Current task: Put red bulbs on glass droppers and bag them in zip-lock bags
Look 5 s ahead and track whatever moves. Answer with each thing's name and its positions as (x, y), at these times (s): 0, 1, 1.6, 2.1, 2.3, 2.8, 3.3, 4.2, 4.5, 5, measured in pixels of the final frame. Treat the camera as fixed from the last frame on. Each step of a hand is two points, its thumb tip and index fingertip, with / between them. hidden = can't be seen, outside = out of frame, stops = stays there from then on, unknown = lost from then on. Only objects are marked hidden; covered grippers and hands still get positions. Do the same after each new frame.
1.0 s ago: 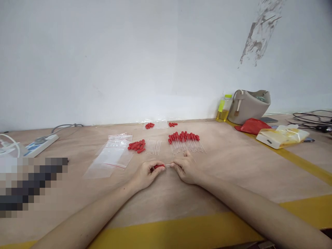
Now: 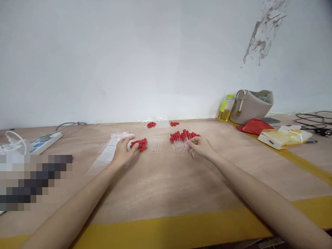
red rubber bulb: hidden hidden (151, 150) (151, 150) (150, 149) (160, 155) (162, 158) (162, 167) (162, 167) (173, 142)
clear glass dropper tube: hidden hidden hidden hidden (176, 138) (174, 153) (172, 159) (171, 166) (171, 166) (180, 148)
left hand: (139, 144)/(137, 138) (151, 145)/(149, 141) (144, 149)/(147, 141) (152, 150)/(151, 148) (151, 148)/(151, 147) (161, 158)/(164, 155) (164, 161)/(166, 161) (167, 169)/(167, 170) (167, 168)/(167, 169) (153, 153)/(153, 150)
right hand: (188, 142)/(189, 147) (182, 138)/(183, 140) (172, 146)/(171, 146) (170, 145)/(171, 146) (177, 142)/(178, 142) (182, 155)/(177, 155) (178, 161)/(176, 161) (175, 164)/(177, 169) (174, 164)/(177, 170) (184, 151)/(182, 152)

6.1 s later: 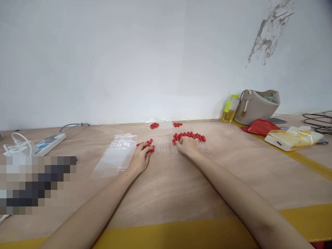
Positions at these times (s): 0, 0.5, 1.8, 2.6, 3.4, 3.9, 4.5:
red rubber bulb: hidden hidden (165, 159) (166, 167) (177, 143) (172, 145) (172, 139)
clear glass dropper tube: hidden hidden (175, 160) (175, 166) (183, 151) hidden hidden
left hand: (150, 152)/(154, 149) (146, 146)/(149, 143) (166, 161)/(168, 160) (171, 167)/(171, 168) (146, 152)/(145, 151) (143, 152)/(143, 149) (147, 152)/(147, 151)
right hand: (178, 142)/(180, 145) (173, 146)/(172, 147) (182, 162)/(179, 162) (180, 165)/(179, 168) (185, 152)/(186, 159) (174, 150)/(175, 152) (172, 144)/(172, 142)

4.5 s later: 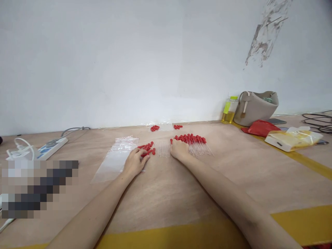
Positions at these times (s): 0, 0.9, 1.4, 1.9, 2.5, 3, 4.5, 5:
red rubber bulb: hidden (153, 153) (163, 162) (165, 162) (168, 168) (167, 169) hidden hidden
clear glass dropper tube: hidden (179, 145) (175, 162) (176, 162) (176, 167) (175, 168) hidden hidden
left hand: (149, 155)/(148, 154) (153, 154)/(157, 151) (167, 163)/(166, 158) (169, 165)/(169, 161) (171, 169)/(172, 170) (172, 170)/(173, 171) (149, 154)/(149, 155) (155, 157)/(157, 153)
right hand: (173, 146)/(173, 145) (183, 148)/(181, 147) (182, 164)/(178, 165) (182, 165)/(178, 165) (181, 166)/(178, 168) (179, 167)/(179, 172) (171, 147)/(172, 146) (169, 146)/(170, 147)

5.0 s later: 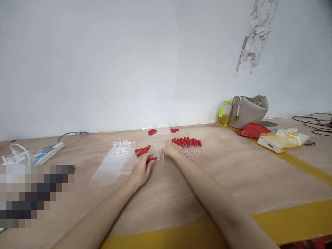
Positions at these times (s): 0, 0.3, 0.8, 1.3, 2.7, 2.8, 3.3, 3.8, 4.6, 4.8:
red rubber bulb: (153, 158) (162, 165) (166, 166) (166, 167) (174, 145) (175, 144) hidden hidden hidden hidden
clear glass dropper tube: hidden (178, 150) (176, 166) (174, 168) (181, 153) (182, 151) hidden hidden hidden hidden
red rubber bulb: hidden (150, 157) (150, 157) (150, 157) (150, 157) (150, 157) (149, 157) (149, 160) (157, 162) (165, 168)
clear glass dropper tube: hidden hidden hidden hidden hidden hidden hidden hidden (173, 150) (180, 161)
left hand: (152, 160)/(154, 156) (165, 166)/(165, 165) (169, 169)/(169, 170) (168, 168)/(170, 168) (149, 158)/(151, 156) (148, 158)/(150, 156) (149, 159)/(149, 157) (152, 160)/(152, 160) (157, 164)/(158, 162) (168, 170)/(166, 169)
right hand: (165, 150)/(167, 150) (181, 152)/(179, 153) (181, 169)/(179, 170) (179, 172)/(180, 175) (185, 157)/(185, 163) (182, 153)/(184, 159) (170, 146)/(174, 150) (166, 150)/(168, 151) (177, 153)/(175, 155) (185, 165)/(183, 165)

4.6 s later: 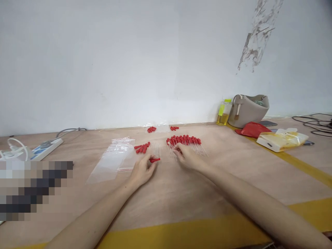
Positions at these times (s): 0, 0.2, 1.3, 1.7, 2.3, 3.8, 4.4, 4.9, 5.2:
red rubber bulb: (155, 160) (164, 165) (165, 171) (166, 173) (169, 157) hidden hidden hidden hidden
clear glass dropper tube: (172, 147) (179, 158) (174, 171) (174, 172) (177, 162) hidden hidden hidden hidden
clear glass dropper tube: hidden hidden hidden hidden hidden hidden (174, 157) (170, 164) (170, 164)
left hand: (155, 162)/(156, 160) (166, 168)/(165, 166) (168, 171)/(170, 172) (170, 174)/(171, 177) (156, 160)/(157, 154) (149, 141)/(149, 141) (165, 165)/(162, 163) (162, 161)/(161, 166) (164, 164)/(165, 165)
right hand: (176, 151)/(174, 153) (184, 163)/(182, 163) (180, 169)/(177, 172) (179, 170)/(179, 176) (181, 165)/(179, 168) (160, 149)/(161, 151) (181, 159)/(177, 160) (177, 166)/(175, 168) (177, 166)/(175, 168)

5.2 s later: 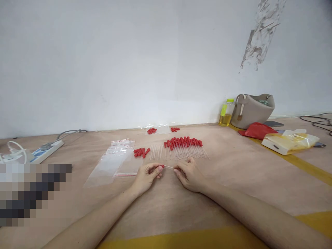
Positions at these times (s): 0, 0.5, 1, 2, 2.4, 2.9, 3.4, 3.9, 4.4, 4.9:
red rubber bulb: (161, 167) (161, 173) (163, 176) (172, 146) hidden hidden hidden hidden hidden hidden
clear glass dropper tube: (170, 168) (171, 172) (172, 175) (179, 153) hidden hidden hidden hidden hidden hidden
red rubber bulb: (148, 151) (148, 151) (148, 151) (148, 151) (148, 151) (148, 151) (155, 159) (164, 168) (163, 167) (164, 173)
clear glass dropper tube: hidden hidden hidden hidden hidden hidden hidden (180, 154) (174, 167) (173, 172)
left hand: (164, 167)/(164, 168) (166, 175)/(167, 175) (168, 178)/(167, 183) (149, 162)/(149, 159) (139, 159)/(139, 154) (148, 148)/(146, 148) (150, 144)/(147, 145) (166, 169)/(163, 167) (165, 170)/(161, 165) (166, 175)/(169, 177)
right hand: (177, 170)/(175, 172) (178, 171)/(175, 174) (176, 173)/(178, 178) (181, 156)/(180, 159) (167, 148)/(169, 149) (164, 148)/(166, 148) (161, 149)/(162, 150) (187, 158)/(181, 155) (181, 169)/(178, 170) (179, 173)/(176, 176)

